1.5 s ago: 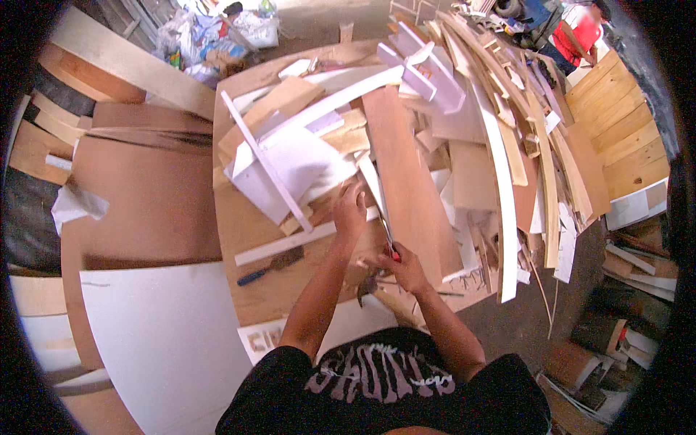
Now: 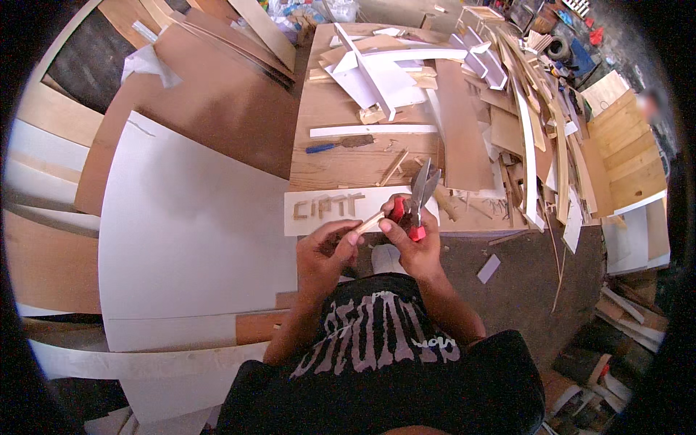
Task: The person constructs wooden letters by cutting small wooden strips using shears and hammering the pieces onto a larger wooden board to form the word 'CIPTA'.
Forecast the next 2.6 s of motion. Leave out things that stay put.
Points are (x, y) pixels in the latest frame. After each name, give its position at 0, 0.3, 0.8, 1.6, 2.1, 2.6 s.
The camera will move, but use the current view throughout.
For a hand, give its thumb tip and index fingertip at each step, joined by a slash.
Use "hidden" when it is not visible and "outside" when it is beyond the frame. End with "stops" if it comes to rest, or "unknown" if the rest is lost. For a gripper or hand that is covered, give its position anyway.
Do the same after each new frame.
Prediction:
red-handled shears: (415, 204) (394, 235) (385, 292) (417, 348) (422, 282) (415, 220)
small wooden strip: (369, 224) (354, 251) (354, 276) (402, 340) (408, 261) (401, 188)
left hand: (354, 234)/(356, 222) (345, 259)/(345, 247) (347, 283)/(351, 268) (397, 347)/(400, 331) (401, 268)/(404, 252) (395, 192)/(396, 185)
right hand: (380, 225)/(386, 208) (364, 254)/(369, 237) (375, 303)/(388, 286) (408, 353)/(418, 343) (411, 285)/(424, 279) (405, 225)/(415, 221)

